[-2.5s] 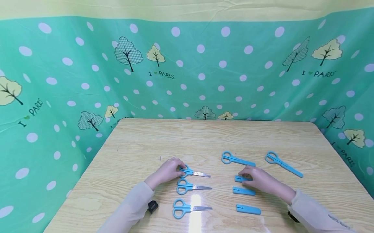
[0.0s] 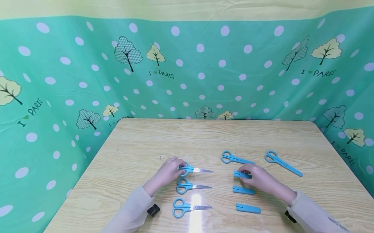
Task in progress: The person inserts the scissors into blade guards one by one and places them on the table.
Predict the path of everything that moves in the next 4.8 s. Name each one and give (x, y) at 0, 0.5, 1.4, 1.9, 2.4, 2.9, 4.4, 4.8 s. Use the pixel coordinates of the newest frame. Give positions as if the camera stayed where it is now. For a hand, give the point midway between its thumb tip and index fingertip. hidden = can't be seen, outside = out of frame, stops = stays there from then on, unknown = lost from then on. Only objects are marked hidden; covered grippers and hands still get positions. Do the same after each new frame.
blue-handled scissors: (192, 170) (193, 171) (197, 173) (199, 174) (200, 174) (201, 174) (203, 175) (206, 175)
blue blade guard: (244, 175) (242, 176) (237, 178) (236, 178) (236, 178) (236, 178) (234, 179) (232, 179)
right hand: (238, 177) (236, 177) (230, 180) (229, 181) (229, 181) (230, 181) (227, 182) (224, 181)

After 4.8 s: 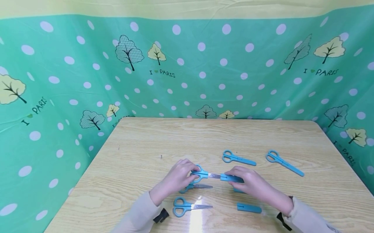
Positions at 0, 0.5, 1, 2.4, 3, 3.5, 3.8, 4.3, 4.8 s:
blue-handled scissors: (207, 175) (209, 175) (210, 175) (215, 176) (218, 174) (223, 172) (225, 171) (229, 170) (231, 171)
blue blade guard: (233, 179) (230, 179) (228, 178) (229, 177) (232, 176) (237, 174) (240, 173) (242, 172) (244, 173)
left hand: (198, 176) (200, 177) (201, 177) (206, 178) (209, 178) (203, 176) (198, 176) (192, 177) (188, 178)
right hand: (225, 181) (222, 181) (221, 180) (220, 179) (224, 178) (229, 175) (231, 174) (235, 174) (237, 174)

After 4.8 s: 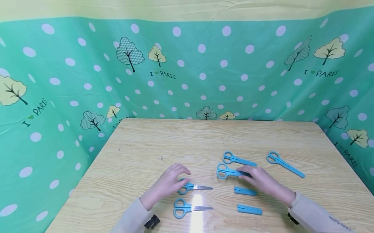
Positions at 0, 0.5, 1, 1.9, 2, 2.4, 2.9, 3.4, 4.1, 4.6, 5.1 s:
right hand: (237, 175) (238, 176) (239, 175) (239, 178) (239, 178) (241, 177) (241, 184) (241, 188) (239, 192) stops

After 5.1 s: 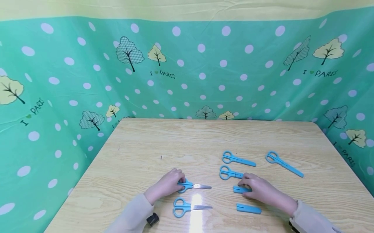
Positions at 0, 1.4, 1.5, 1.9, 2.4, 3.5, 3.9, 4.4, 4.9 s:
blue-handled scissors: (192, 186) (194, 182) (195, 182) (197, 181) (199, 180) (201, 181) (203, 183) (205, 183) (208, 183)
blue blade guard: (243, 190) (242, 184) (242, 184) (239, 183) (237, 183) (235, 183) (232, 185) (229, 185) (228, 185)
left hand: (182, 188) (185, 185) (185, 184) (186, 183) (189, 183) (191, 184) (194, 185) (196, 185) (199, 185)
right hand: (238, 193) (237, 187) (237, 186) (235, 186) (231, 185) (228, 185) (227, 186) (223, 186) (222, 187)

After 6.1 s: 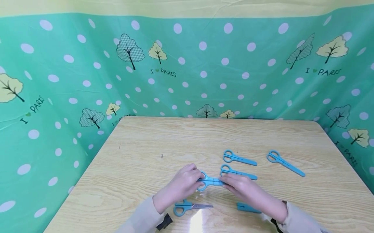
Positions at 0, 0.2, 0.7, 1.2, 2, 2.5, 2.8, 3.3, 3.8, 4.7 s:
blue-handled scissors: (212, 181) (212, 182) (213, 182) (214, 182) (223, 182) (227, 185) (228, 186) (230, 188) stops
blue blade guard: (224, 183) (224, 183) (225, 184) (227, 183) (236, 184) (241, 187) (242, 187) stops
left hand: (203, 183) (204, 184) (205, 184) (205, 184) (198, 183) (193, 185) (191, 186) (188, 188) (187, 190) (184, 195)
right hand: (219, 184) (219, 184) (221, 185) (222, 184) (231, 185) (235, 188) (236, 190) (238, 190) stops

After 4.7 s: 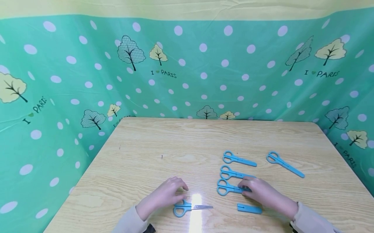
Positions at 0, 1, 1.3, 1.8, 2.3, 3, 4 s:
blue-handled scissors: (191, 207) (191, 207) (191, 206) (190, 206) (191, 206) (190, 207) (196, 194)
blue blade guard: (250, 208) (250, 208) (250, 208) (247, 208) (247, 208) (246, 207) (243, 195)
left hand: (184, 196) (181, 206) (180, 207) (181, 210) (180, 210) (180, 208) (187, 197)
right hand: (239, 193) (241, 206) (242, 208) (242, 210) (242, 211) (242, 212) (236, 198)

